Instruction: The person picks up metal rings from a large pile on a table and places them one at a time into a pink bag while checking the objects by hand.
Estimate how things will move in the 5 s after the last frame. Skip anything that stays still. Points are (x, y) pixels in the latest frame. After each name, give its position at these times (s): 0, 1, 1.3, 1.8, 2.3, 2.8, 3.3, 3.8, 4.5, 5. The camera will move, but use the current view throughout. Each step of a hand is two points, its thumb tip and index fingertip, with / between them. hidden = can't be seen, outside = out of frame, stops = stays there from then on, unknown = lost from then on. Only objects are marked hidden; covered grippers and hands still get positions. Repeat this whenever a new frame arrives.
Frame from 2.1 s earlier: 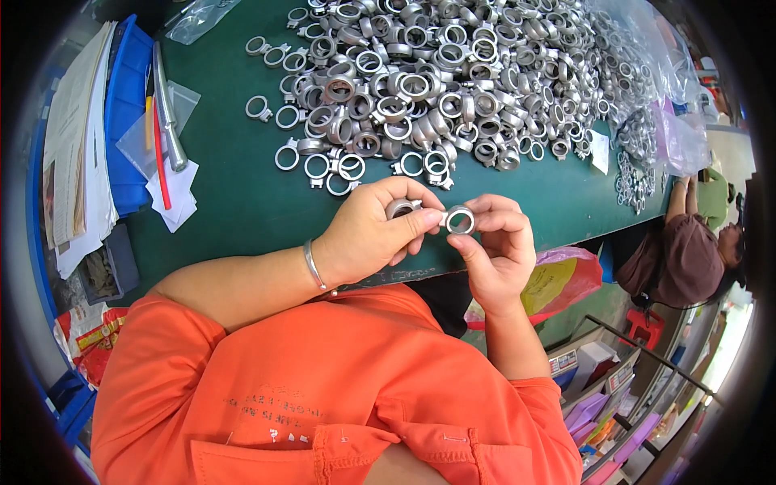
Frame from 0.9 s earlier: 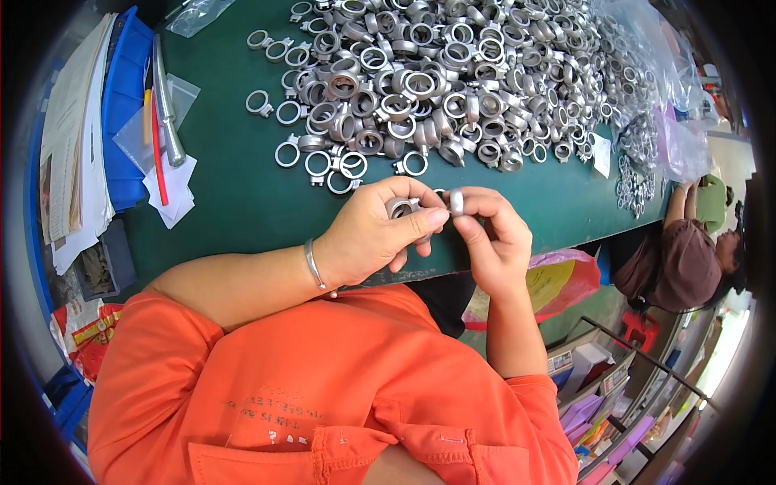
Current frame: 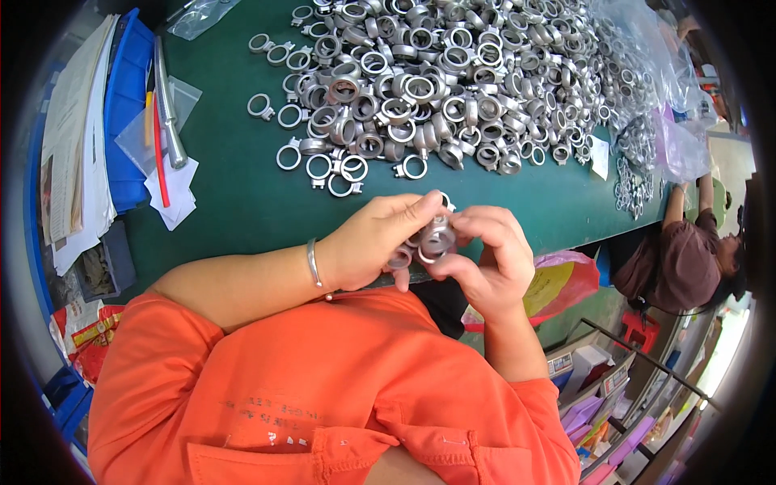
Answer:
bunch of silver metal rings: (406, 251) (404, 223) (403, 218) (408, 239) (404, 210) (407, 217) (407, 257) (414, 230) (409, 224) (458, 211)
silver metal ring: (450, 155) (457, 212) (454, 218) (421, 232) hidden hidden hidden hidden hidden hidden
silver metal ring: hidden (463, 146) (463, 146) (463, 146) (455, 207) (461, 214) (439, 234) hidden hidden hidden
silver metal ring: hidden hidden hidden hidden (444, 154) (444, 154) (444, 154) (466, 209) (467, 228) hidden
left hand: (438, 198)/(453, 224) (441, 232)/(444, 221) (442, 226)/(444, 213) (426, 191)/(436, 209) (439, 219)/(442, 211) (433, 228)/(434, 206) (440, 215)/(454, 221) (441, 219)/(448, 212) (445, 220)/(448, 217) (460, 238)/(473, 226)
right hand: (443, 246)/(459, 226) (446, 232)/(461, 197) (446, 230)/(465, 203) (467, 180)/(476, 167) (446, 224)/(463, 216) (464, 230)/(485, 208) (451, 173)/(457, 157) (464, 228)/(468, 218) (462, 252)/(468, 247) (493, 169)/(442, 145)

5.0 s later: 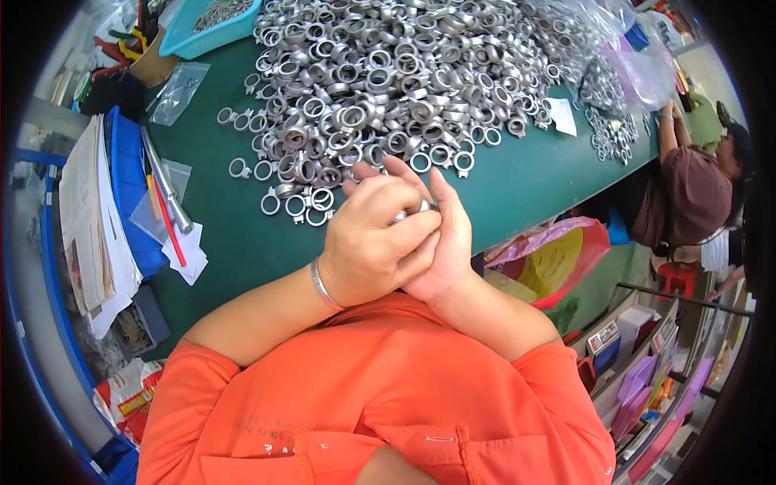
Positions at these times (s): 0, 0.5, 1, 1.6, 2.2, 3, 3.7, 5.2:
bunch of silver metal rings: (415, 212) (558, 245) (508, 272) hidden hidden hidden hidden hidden
silver metal ring: (406, 209) (406, 209) (406, 209) (406, 209) (410, 230) (407, 229) hidden hidden
silver metal ring: (393, 175) (393, 175) (393, 175) (393, 175) (393, 175) (393, 175) (394, 179) (362, 242)
left hand: (425, 235)/(429, 221) (534, 288)/(548, 281) (516, 306)/(517, 301) (491, 278)/(473, 247) (403, 251)/(400, 239) (386, 238)/(385, 223) (383, 229)/(378, 229) (355, 200)/(382, 208)
right hand: (436, 165)/(385, 160) (576, 238)/(562, 223) (535, 261)/(529, 252) (453, 193)/(457, 183) (420, 223)/(419, 213) (405, 238)/(415, 214) (402, 192)/(404, 184) (401, 219)/(396, 211)

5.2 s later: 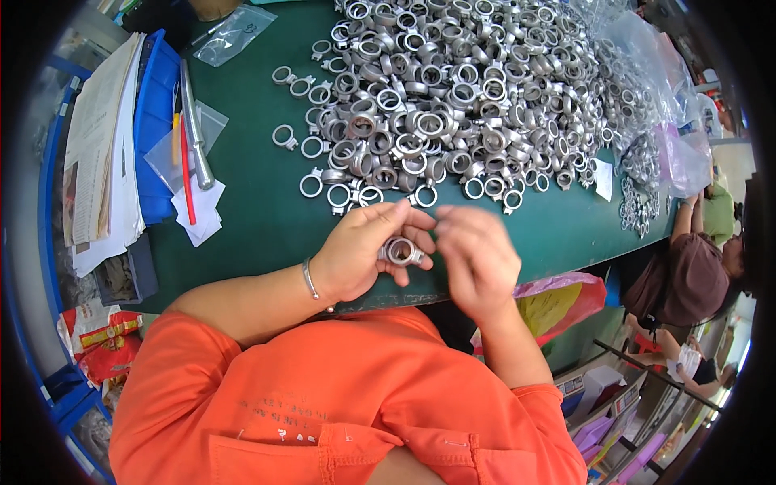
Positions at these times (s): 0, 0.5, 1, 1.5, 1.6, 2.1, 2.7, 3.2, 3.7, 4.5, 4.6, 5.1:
bunch of silver metal rings: (400, 251) (404, 249) (398, 251) (405, 275) (404, 277) (400, 247) (403, 251) (401, 265) (398, 248) (403, 267) (403, 265) (402, 250)
silver metal ring: hidden (456, 217) (442, 247) (412, 268) hidden hidden hidden hidden hidden hidden hidden hidden
silver metal ring: (474, 188) (474, 188) (474, 188) (474, 188) (474, 188) (440, 240) (454, 243) (401, 270) hidden hidden hidden hidden
silver metal ring: hidden hidden hidden hidden hidden hidden hidden hidden (437, 232) (448, 244) (420, 252) hidden
left hand: (405, 206)/(428, 222) (429, 242)/(433, 237) (431, 259)/(430, 252) (422, 234)/(435, 260) (426, 246)/(432, 261) (430, 248)/(432, 247) (429, 248)/(430, 248) (415, 225)/(429, 239) (430, 242)/(429, 237) (419, 223)/(436, 243) (417, 220)/(439, 238) (422, 233)/(424, 240)
right hand: (445, 238)/(446, 231) (444, 234)/(466, 229) (456, 239)/(452, 225) (459, 267)/(450, 270) (477, 212)/(478, 203) (445, 251)/(446, 249) (462, 256)/(471, 229) (460, 212)/(466, 201) (439, 246)/(444, 240) (448, 261)/(460, 244) (449, 258)/(450, 263) (438, 194)/(444, 185)

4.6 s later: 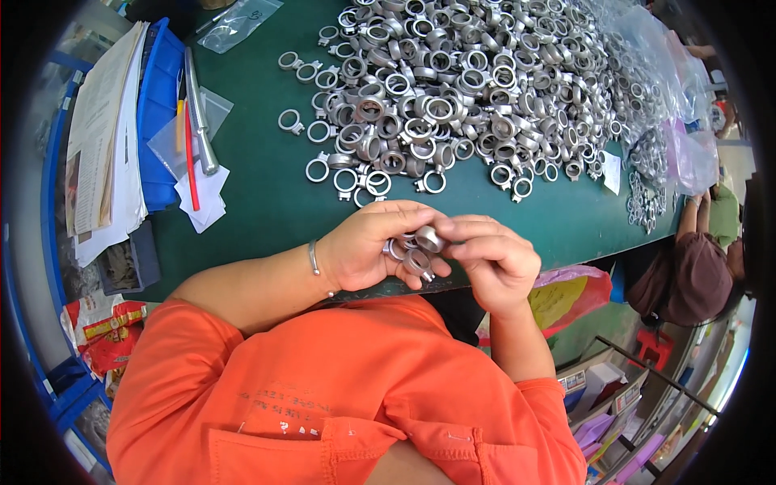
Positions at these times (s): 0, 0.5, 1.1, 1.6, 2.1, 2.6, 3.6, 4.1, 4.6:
bunch of silver metal rings: (410, 252) (409, 237) (403, 234) (406, 249) (418, 263) (402, 233) (410, 270) (415, 256) (409, 241)
silver metal ring: (444, 156) (445, 162) (448, 222) (466, 231) (440, 252) hidden hidden hidden hidden
silver metal ring: (433, 182) (433, 182) (433, 182) (433, 182) (433, 182) (450, 221) (500, 227) (439, 242) hidden
silver metal ring: hidden hidden (444, 157) (444, 157) (444, 157) (444, 157) (444, 157) (444, 157) (468, 207)
left hand: (425, 206)/(447, 225) (430, 219)/(432, 227) (437, 245)/(438, 235) (409, 192)/(434, 228) (428, 221)/(456, 246) (440, 231)/(440, 228) (432, 235)/(430, 248) (425, 203)/(457, 236) (432, 234)/(435, 228)
right hand: (457, 245)/(459, 251) (446, 181)/(452, 172) (459, 223)/(459, 199) (461, 244)/(489, 214) (473, 209)/(453, 194) (451, 235)/(456, 227) (508, 221)/(498, 197) (485, 205)/(469, 190) (467, 224)/(473, 213)

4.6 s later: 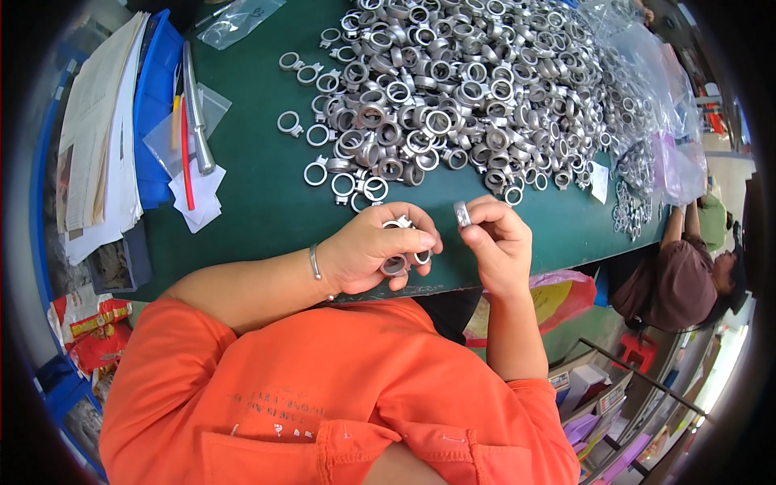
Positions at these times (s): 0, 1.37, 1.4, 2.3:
bunch of silver metal rings: (404, 246) (440, 261) (440, 260) (432, 217)
silver metal ring: hidden (507, 199) (504, 202) (481, 217)
left hand: (427, 239)/(429, 234) (460, 243)/(456, 247) (460, 243)/(456, 247) (462, 235)/(461, 226)
right hand: (460, 230)/(466, 220) (501, 213)/(508, 207) (498, 211)/(505, 206) (479, 233)/(489, 207)

